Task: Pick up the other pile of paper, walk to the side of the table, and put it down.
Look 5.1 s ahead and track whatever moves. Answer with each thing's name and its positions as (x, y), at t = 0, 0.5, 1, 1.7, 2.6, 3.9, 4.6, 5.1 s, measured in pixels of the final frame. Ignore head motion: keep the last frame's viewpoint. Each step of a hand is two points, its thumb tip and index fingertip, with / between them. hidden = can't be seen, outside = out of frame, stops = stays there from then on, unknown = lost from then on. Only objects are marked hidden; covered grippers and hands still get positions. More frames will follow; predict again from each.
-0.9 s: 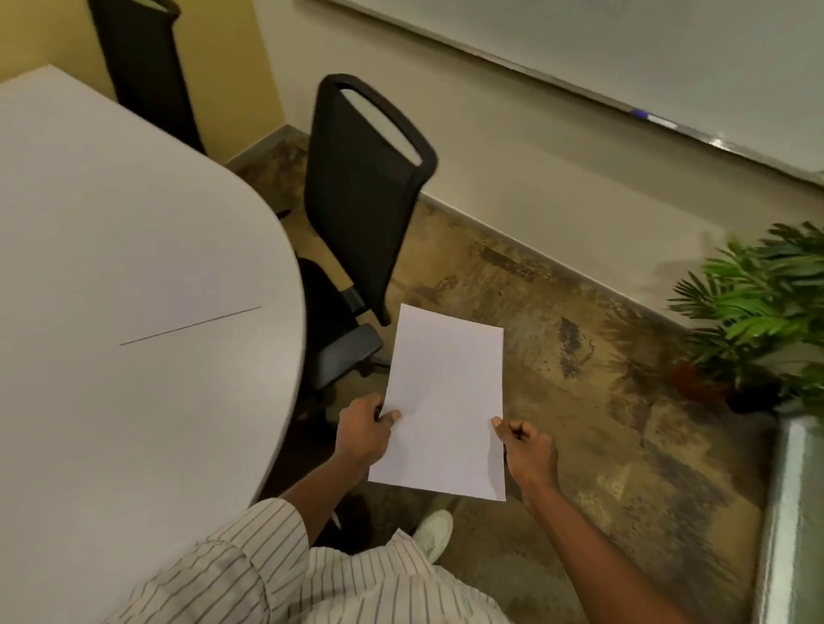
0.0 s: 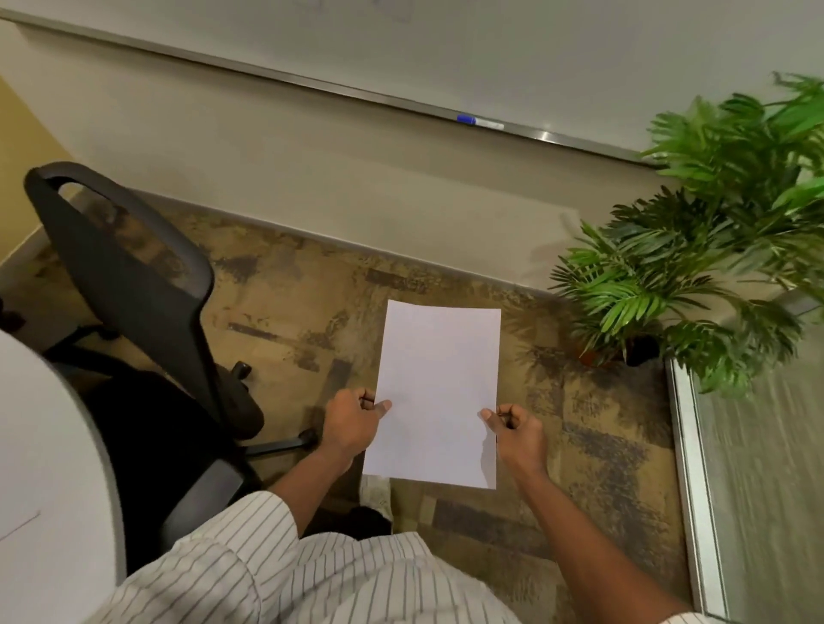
white paper sheets: (438, 392) (429, 296) (420, 227) (304, 155) (125, 88) outside outside outside
left hand: (387, 401)/(378, 412) (389, 315)/(384, 321) (393, 253)/(386, 266) (277, 184)/(280, 190) (112, 111)/(115, 115) outside outside outside
right hand: (483, 412)/(488, 421) (472, 298)/(477, 310) (455, 219)/(469, 223) (336, 142)/(346, 148) (159, 77)/(164, 77) outside outside outside

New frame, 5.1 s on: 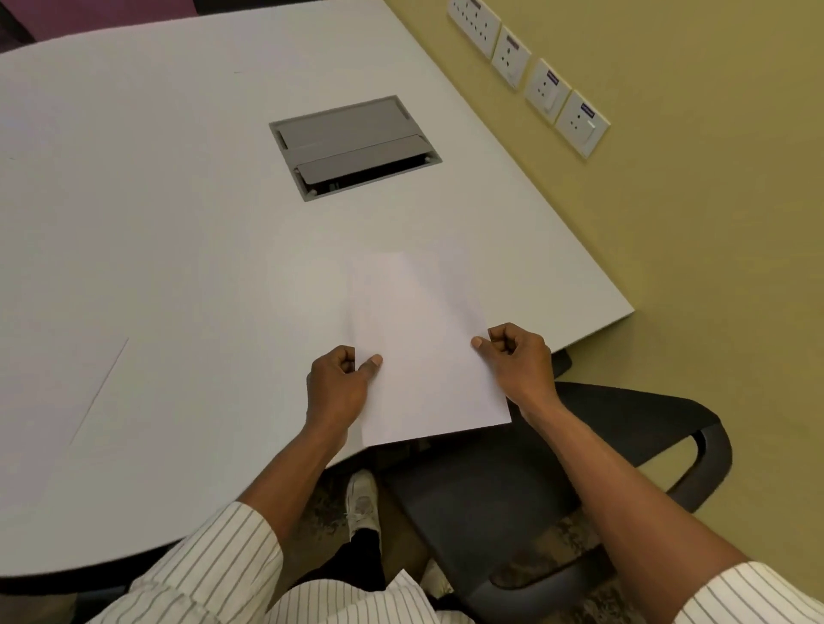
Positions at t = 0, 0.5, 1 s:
white paper sheets: (422, 345) (410, 324) (411, 324)
right hand: (475, 339)/(483, 346) (453, 320)/(461, 326) (452, 317)/(455, 309)

